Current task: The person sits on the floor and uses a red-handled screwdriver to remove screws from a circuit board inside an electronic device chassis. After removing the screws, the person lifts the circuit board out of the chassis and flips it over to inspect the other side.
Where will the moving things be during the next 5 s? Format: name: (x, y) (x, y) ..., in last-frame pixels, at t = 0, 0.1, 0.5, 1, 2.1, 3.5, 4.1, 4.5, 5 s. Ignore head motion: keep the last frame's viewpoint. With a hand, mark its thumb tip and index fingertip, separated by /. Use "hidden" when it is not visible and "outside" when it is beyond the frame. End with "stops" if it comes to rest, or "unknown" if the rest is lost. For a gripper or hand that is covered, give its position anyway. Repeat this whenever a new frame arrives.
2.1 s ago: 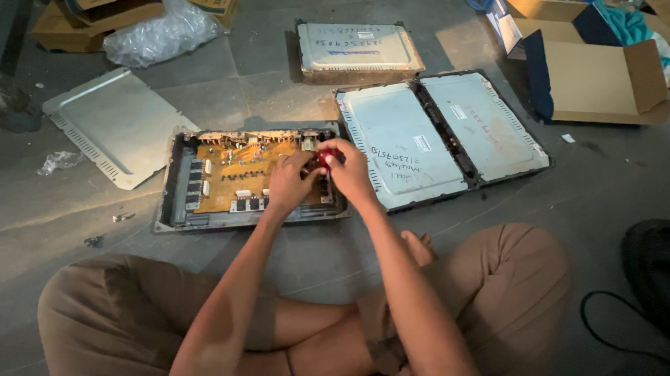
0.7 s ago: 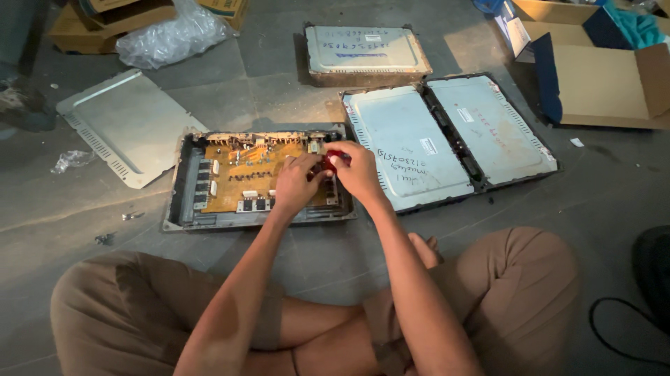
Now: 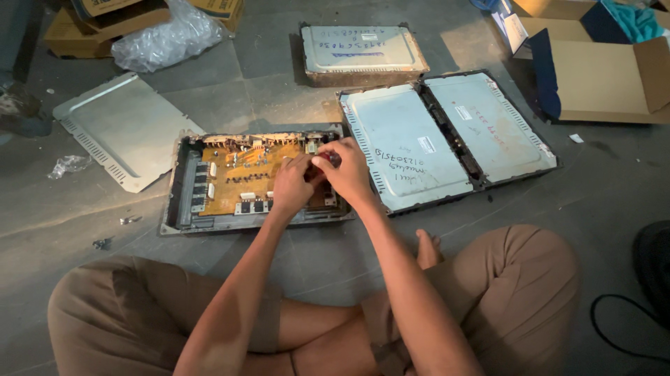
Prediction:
red-handled screwdriver: (329, 159) (326, 160) (328, 160) (327, 159) (328, 158) (330, 158) (343, 159) (349, 158) (349, 158)
left hand: (325, 175)/(317, 161) (325, 175)/(317, 162) (323, 176)/(316, 161) (324, 176)/(314, 166) (324, 175)/(316, 162) (325, 174)/(317, 163) (314, 178)/(321, 167) (318, 181)/(326, 175) (316, 183)/(329, 173)
right hand: (318, 159)/(323, 150) (322, 159)/(320, 151) (321, 165)/(319, 153) (323, 158)/(323, 147) (318, 162)/(325, 149) (326, 156)/(329, 143) (345, 159)/(341, 145) (354, 157)/(353, 143) (353, 156)/(352, 144)

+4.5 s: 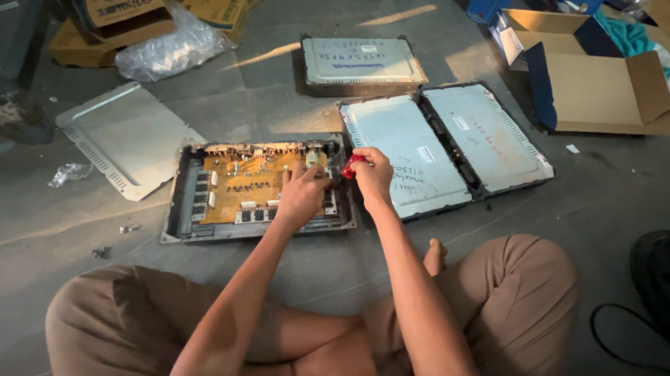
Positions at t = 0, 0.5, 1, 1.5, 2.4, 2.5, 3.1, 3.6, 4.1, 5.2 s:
red-handled screwdriver: (352, 166) (352, 167) (343, 166) (343, 167) (349, 169) (346, 170) (350, 168) (341, 170) (342, 171) (339, 188)
left hand: (321, 190)/(329, 184) (319, 191)/(332, 181) (324, 188)/(326, 178) (325, 188)/(325, 179) (328, 189)/(328, 182) (325, 192)/(329, 181) (311, 179)/(301, 168) (104, 212)/(101, 212) (91, 243)/(83, 238) (315, 218)/(325, 204)
right hand: (356, 165)/(356, 152) (356, 164)/(354, 152) (347, 165)/(346, 152) (345, 169)/(344, 155) (354, 163)/(353, 154) (350, 165)/(352, 155) (353, 163)/(354, 153) (345, 165)/(344, 155) (345, 165)/(344, 155) (339, 180)/(336, 174)

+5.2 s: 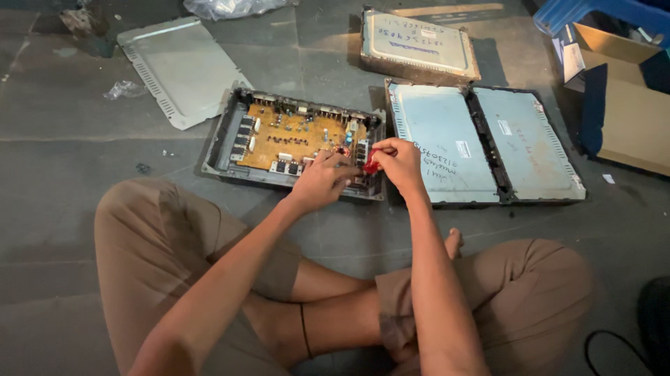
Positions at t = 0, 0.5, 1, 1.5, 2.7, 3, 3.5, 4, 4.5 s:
right hand: (376, 154)/(373, 148) (373, 157)/(371, 148) (371, 164)/(384, 159) (369, 159)/(384, 156) (367, 173)/(373, 162) (376, 166)/(381, 155) (376, 168)/(380, 156) (365, 164)/(373, 159) (373, 165)/(366, 153)

